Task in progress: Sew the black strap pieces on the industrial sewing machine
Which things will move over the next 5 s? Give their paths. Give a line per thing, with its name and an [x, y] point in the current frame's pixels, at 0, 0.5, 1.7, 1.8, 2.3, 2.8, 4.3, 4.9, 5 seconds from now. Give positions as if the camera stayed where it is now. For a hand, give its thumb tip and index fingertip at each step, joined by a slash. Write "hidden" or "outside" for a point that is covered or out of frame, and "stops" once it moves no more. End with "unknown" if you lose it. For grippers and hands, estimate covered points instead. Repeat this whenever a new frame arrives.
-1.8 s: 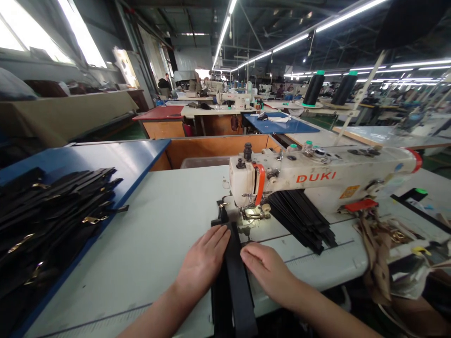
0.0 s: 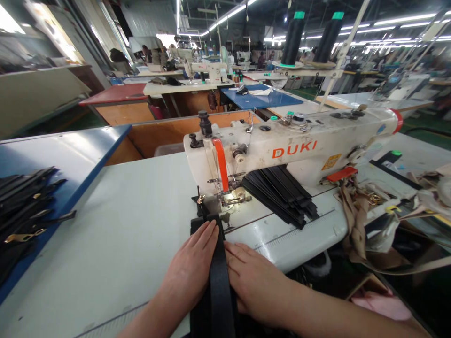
black fabric strap: [220, 277] [220, 275] [221, 274] [221, 274] [223, 276] [223, 274] [229, 244] [231, 246] [229, 240]
black zipper panel with gold pull: [201, 277] [201, 275] [203, 275] [203, 275] [204, 288] [204, 285] [213, 251] [209, 240] [208, 236]
left hand: [207, 255]/[219, 231] [210, 258]/[220, 231] [209, 253]/[221, 231] [208, 253]/[221, 231] [204, 252]/[220, 233] [203, 248]/[218, 230] [218, 220]/[226, 210] [223, 245]/[230, 229] [227, 262]/[232, 242]
right hand: [225, 297]/[211, 261] [224, 298]/[209, 263] [222, 297]/[208, 264] [222, 297]/[208, 263] [224, 279]/[212, 258] [224, 249]/[222, 249] [227, 225]/[228, 228] [236, 231]/[229, 228] [240, 237]/[232, 234]

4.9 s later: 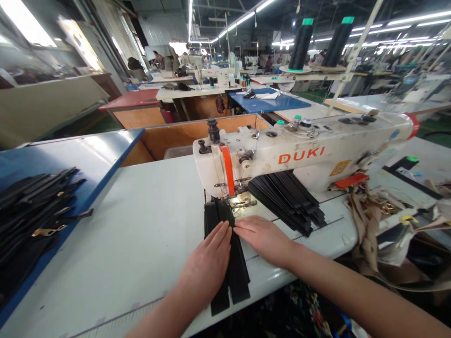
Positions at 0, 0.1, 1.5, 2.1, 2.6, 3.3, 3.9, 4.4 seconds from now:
black fabric strap: [236, 250] [234, 243] [233, 239] [231, 240] [233, 240] [228, 221] [221, 204] [211, 198]
black zipper panel with gold pull: [214, 242] [214, 238] [215, 240] [213, 243] [215, 243] [211, 221] [208, 201] [196, 194]
left hand: [228, 249]/[235, 232] [231, 265]/[237, 245] [233, 311]/[247, 292] [236, 310]/[248, 290] [234, 313]/[243, 292] [227, 271]/[238, 256] [225, 225]/[229, 217] [217, 226]/[222, 216]
right hand: [241, 234]/[234, 231] [245, 241]/[237, 237] [263, 283]/[249, 279] [259, 296]/[247, 291] [255, 306]/[248, 293] [245, 258]/[244, 257] [234, 220]/[235, 221] [234, 223]/[236, 229]

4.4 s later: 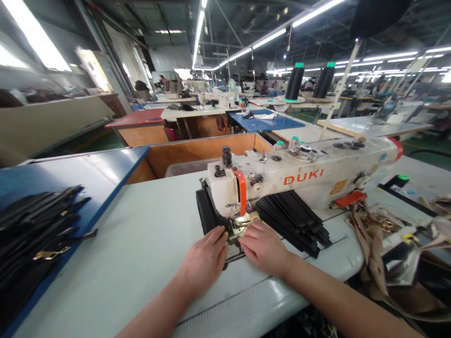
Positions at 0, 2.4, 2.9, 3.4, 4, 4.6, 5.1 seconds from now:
black zipper panel with gold pull: hidden hidden hidden [143, 265] [201, 287] [210, 277] [214, 270]

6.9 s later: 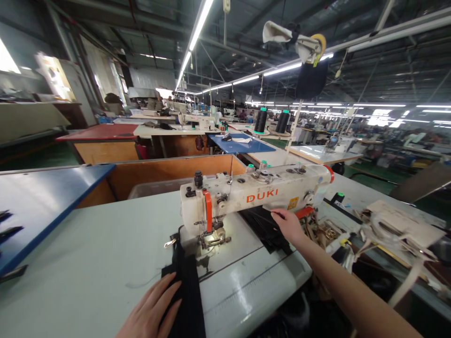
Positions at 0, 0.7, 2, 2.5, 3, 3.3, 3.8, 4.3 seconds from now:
black zipper panel with gold pull: [187, 296] [192, 299] [164, 310] [164, 310] outside [172, 329] [176, 323] [179, 329]
black fabric strap: hidden [271, 227] hidden [189, 332] [192, 333] [195, 318] [193, 325] [192, 335]
left hand: [176, 306]/[183, 283] [181, 303]/[187, 282] outside/[227, 321] [196, 328]/[196, 326] [174, 302]/[191, 278] [179, 291]/[193, 272] [179, 291]/[193, 273] [182, 305]/[199, 274]
right hand: [269, 213]/[270, 211] [272, 228]/[271, 224] unknown

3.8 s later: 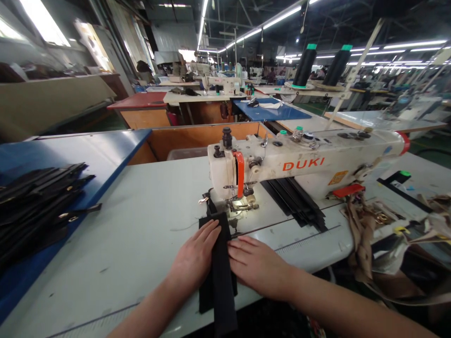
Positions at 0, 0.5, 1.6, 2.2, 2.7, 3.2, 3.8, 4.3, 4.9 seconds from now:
black zipper panel with gold pull: [207, 272] [211, 277] [216, 268] [216, 266] [215, 268] [214, 272] [214, 270] [214, 270] [212, 262]
left hand: [209, 242]/[221, 229] [212, 253]/[226, 231] [217, 249]/[226, 229] [216, 249]/[224, 229] [216, 250]/[225, 229] [215, 246]/[225, 229] [213, 246]/[224, 229] [212, 245]/[226, 229] [218, 241]/[229, 229]
right hand: [229, 273]/[222, 261] [227, 273]/[221, 258] [229, 281]/[218, 259] [228, 282]/[218, 259] [230, 283]/[217, 261] [227, 277]/[219, 257] [227, 270]/[221, 255] [227, 268]/[222, 253] [228, 249]/[230, 252]

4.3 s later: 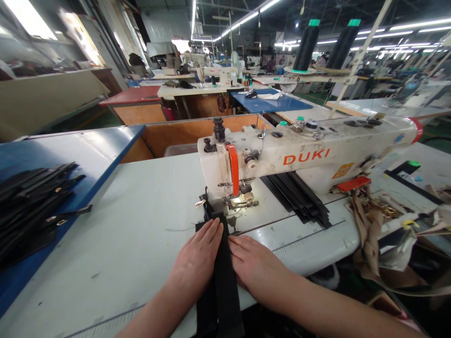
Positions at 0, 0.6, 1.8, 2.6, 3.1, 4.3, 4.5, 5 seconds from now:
black zipper panel with gold pull: [209, 277] [207, 273] [221, 257] [217, 246] [216, 244] [215, 251] [216, 252] [214, 258]
black fabric strap: [225, 274] [225, 267] [236, 251] [235, 244] [235, 243] [236, 251] [234, 248] [232, 252]
left hand: [210, 245]/[224, 228] [215, 241]/[227, 227] [226, 223]/[234, 214] [237, 309]/[248, 291] [232, 311]/[249, 294] [217, 233]/[230, 217] [218, 229]/[230, 215] [222, 235]/[232, 220]
right hand: [226, 270]/[220, 253] [226, 249]/[229, 252] [233, 229]/[235, 233] [263, 280]/[250, 277] [262, 283]/[250, 278] [248, 284]/[241, 271] [249, 286]/[245, 282] [233, 259]/[229, 255]

